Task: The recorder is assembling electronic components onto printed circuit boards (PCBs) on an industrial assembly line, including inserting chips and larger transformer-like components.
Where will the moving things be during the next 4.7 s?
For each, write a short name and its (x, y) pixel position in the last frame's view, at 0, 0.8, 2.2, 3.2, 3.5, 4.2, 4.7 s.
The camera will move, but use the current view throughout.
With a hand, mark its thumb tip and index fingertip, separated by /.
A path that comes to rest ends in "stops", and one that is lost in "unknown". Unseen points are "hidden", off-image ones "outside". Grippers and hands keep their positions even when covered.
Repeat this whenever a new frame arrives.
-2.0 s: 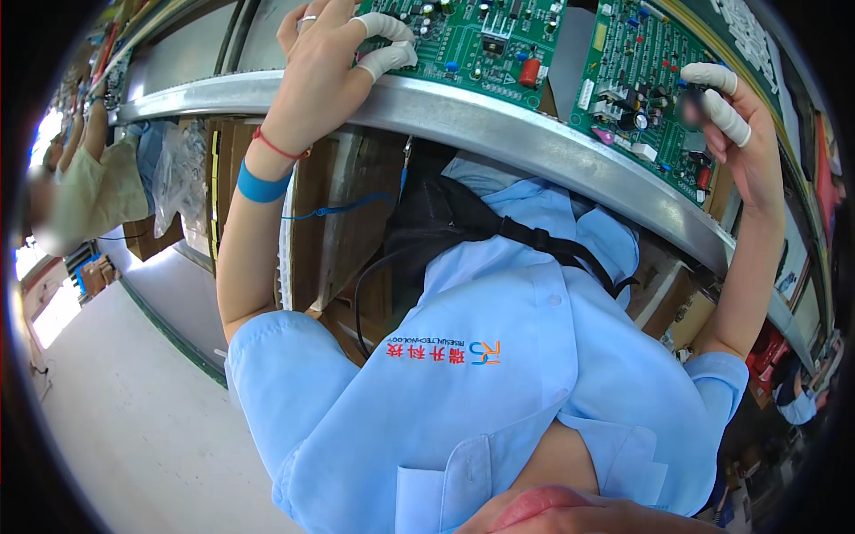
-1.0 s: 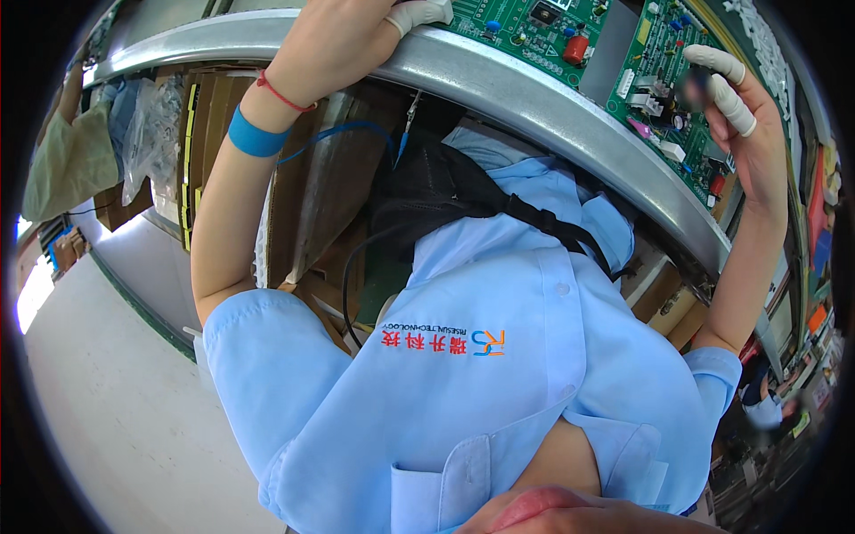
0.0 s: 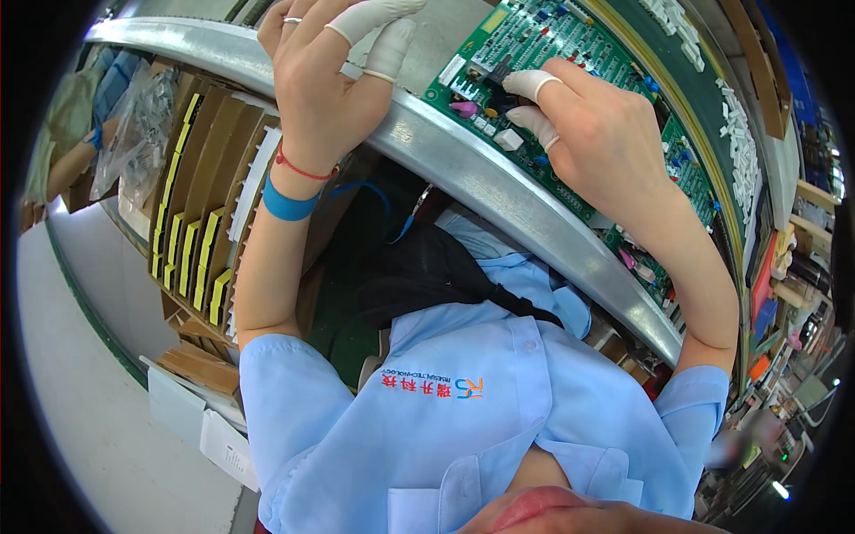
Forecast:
yellow and black transformer: hidden hidden hidden (121, 83) (390, 124) (698, 265) (668, 261)
black cylindrical capacitor: (505, 97) (502, 103) hidden (523, 113) (523, 113) hidden hidden
small metal heatsink with chip: hidden hidden (586, 376) (675, 271) (659, 263) hidden hidden
left hand: (405, 27)/outside (398, 12)/outside (168, 80)/(163, 82) (96, 78)/(128, 30) (339, 62)/(411, 35) (676, 288)/(729, 230) (642, 255)/(709, 253)
right hand: (526, 113)/(528, 97) (540, 106)/(536, 81) (585, 381)/(589, 375) (657, 283)/(679, 267) (645, 279)/(662, 262) (701, 322)/(725, 308) (659, 388)/(668, 387)

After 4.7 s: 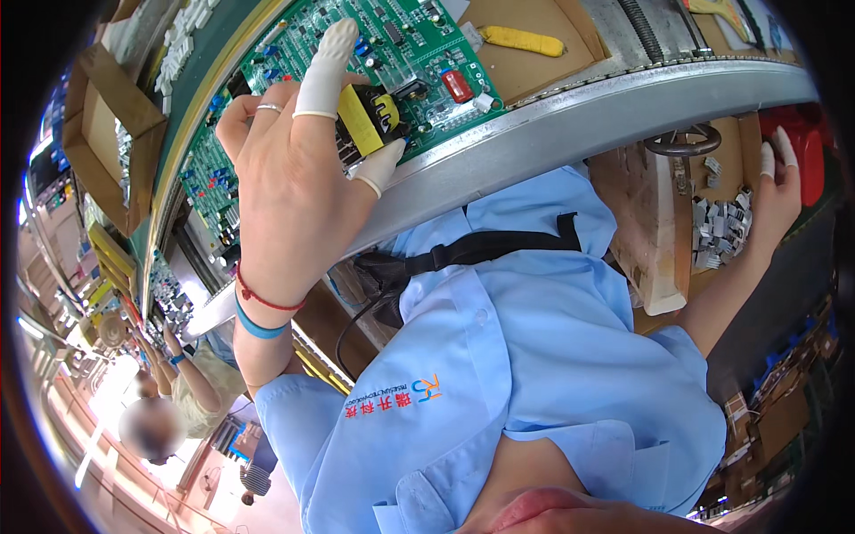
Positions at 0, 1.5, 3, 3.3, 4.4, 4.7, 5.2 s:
yellow and black transformer: (366, 120) (262, 135) (358, 121) (365, 125) (368, 112) (375, 116) (403, 120)
small metal heatsink with chip: hidden hidden (772, 141) (770, 141) (774, 141) (776, 135) (735, 56)
left hand: (373, 144)/(362, 29) (189, 93)/(253, 56) (359, 149)/(340, 79) (381, 145)/(356, 87) (377, 143)/(351, 76) (382, 147)/(357, 82) (266, 196)/(217, 154)
right hand: (769, 146)/(779, 131) (714, 165)/(720, 158) (784, 139)/(777, 120) (782, 141)/(775, 122) (784, 145)/(779, 125) (785, 142)/(781, 120) (760, 74)/(730, 20)

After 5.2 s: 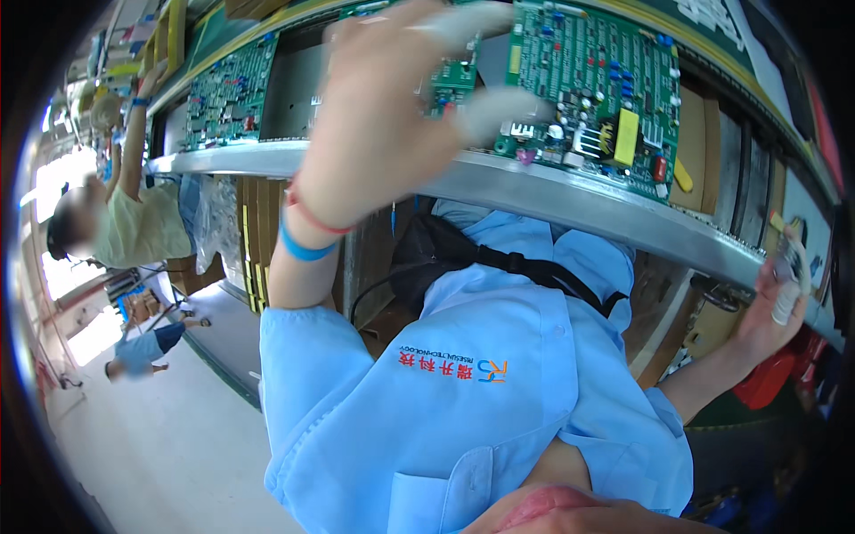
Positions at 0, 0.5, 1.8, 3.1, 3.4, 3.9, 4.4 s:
small metal heatsink with chip: (784, 260) (341, 106) (341, 124) (334, 127) (343, 123) (407, 114) (490, 130)
left hand: (504, 104)/(501, 33) (254, 236)/(244, 227) (303, 233)/(293, 226) (303, 234)/(293, 225) (299, 230)/(293, 223) (276, 276)/(276, 272) (284, 262)/(283, 252)
right hand: (793, 278)/(794, 240) (384, 105)/(359, 83) (387, 126)/(369, 102) (380, 122)/(357, 105) (388, 114)/(358, 95) (447, 105)/(420, 85) (531, 136)/(507, 102)

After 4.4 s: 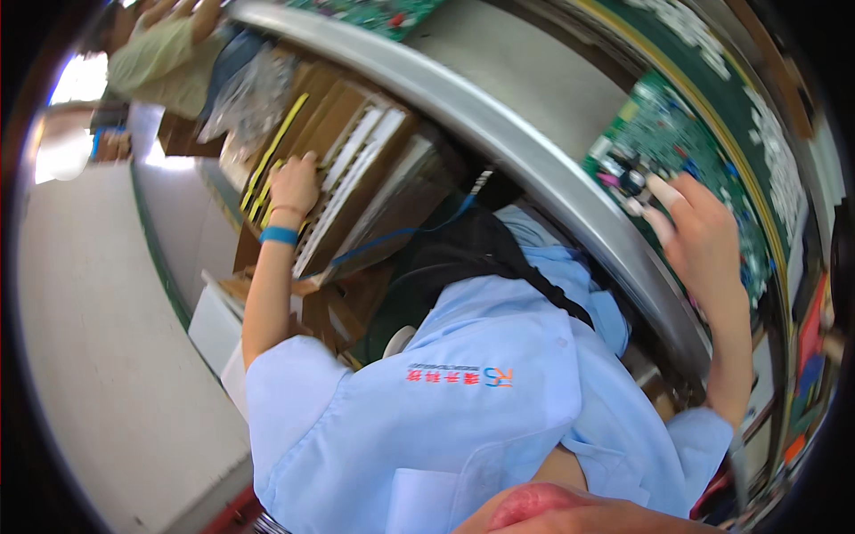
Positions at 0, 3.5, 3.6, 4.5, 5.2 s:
green circuit board: (748, 274) (748, 274) (748, 274) (756, 309) (776, 384)
green circuit board: (664, 158) (664, 158) (664, 158) (706, 216) (765, 332)
yellow and black transformer: (294, 174) (618, 162) (766, 398) stops
left hand: (307, 174)/(311, 164) (665, 209)/(711, 147) (688, 153)/(695, 76) (695, 194)/(675, 141) outside

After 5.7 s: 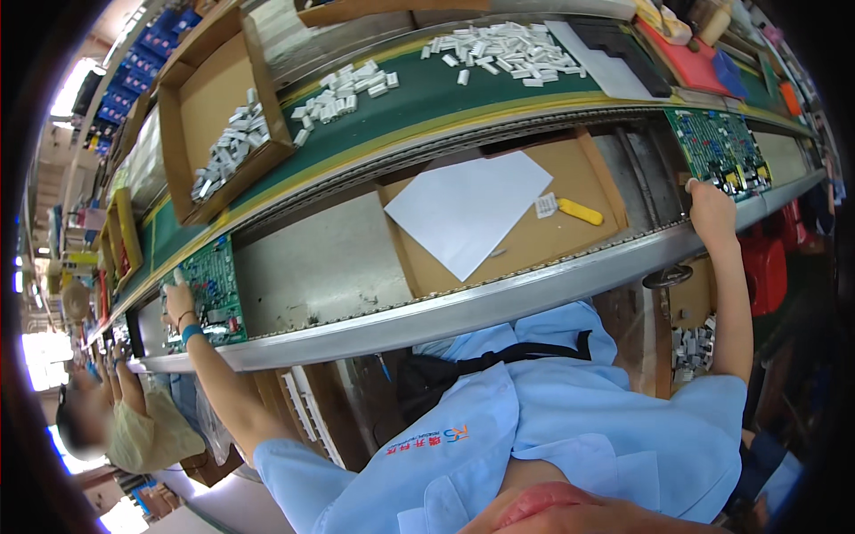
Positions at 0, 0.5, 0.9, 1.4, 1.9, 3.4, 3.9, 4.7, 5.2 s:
green circuit board: (222, 287) (280, 261) (434, 217) (458, 212) stops
green circuit board: (190, 296) (220, 285) (317, 250) stops
white plastic connector: hidden hidden hidden hidden hidden hidden hidden (437, 156) (247, 241)
left hand: (175, 267)/(169, 285) (220, 258)/(199, 254) (355, 227)/(322, 202) (393, 137)/(383, 126) (469, 78)/(446, 71) (390, 270)/(381, 281) (390, 273)/(378, 287) (434, 188)/(408, 155) (250, 248)/(240, 216)
right hand: (696, 193)/(693, 192) (546, 86)/(540, 76) (538, 72)/(538, 68) (537, 73)/(534, 69) (529, 94)/(519, 89) (522, 69)/(524, 52) (507, 70)/(500, 69) (447, 141)/(419, 115) (493, 73)/(490, 59)

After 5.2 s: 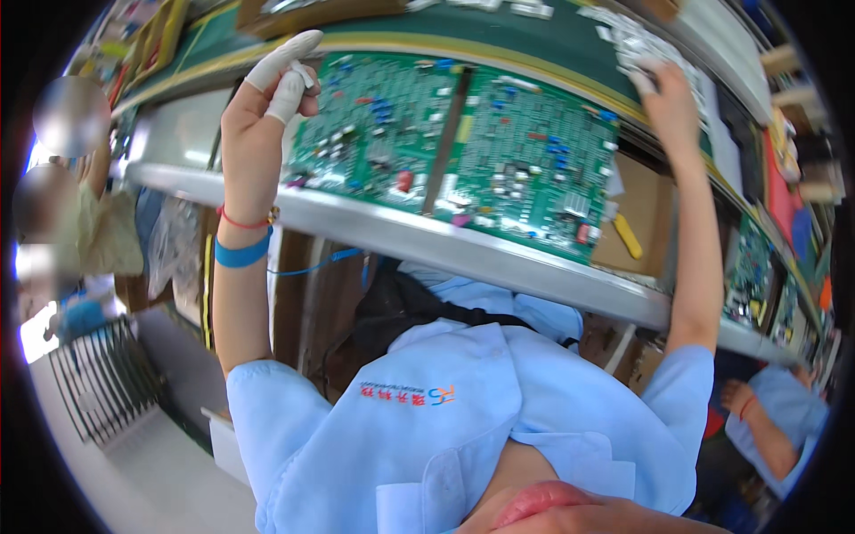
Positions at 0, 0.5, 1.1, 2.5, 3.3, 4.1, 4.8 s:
white plastic connector: (303, 76) (289, 165) (298, 165) (298, 165) hidden hidden hidden
black block relays: hidden hidden hidden hidden (753, 199) (727, 122) (570, 206)
small gray rectangular components: hidden hidden hidden hidden outside outside (522, 142)
left hand: (303, 84)/(311, 45) (281, 165)/(279, 162) (276, 159)/(270, 165) (347, 158)/(338, 164) outside outside (506, 147)/(515, 135)
right hand: (631, 75)/(635, 62) (631, 75)/(630, 67) (622, 65)/(624, 61) (436, 68)/(422, 57) (752, 202)/(760, 189) (733, 140)/(733, 125) (577, 217)/(583, 196)

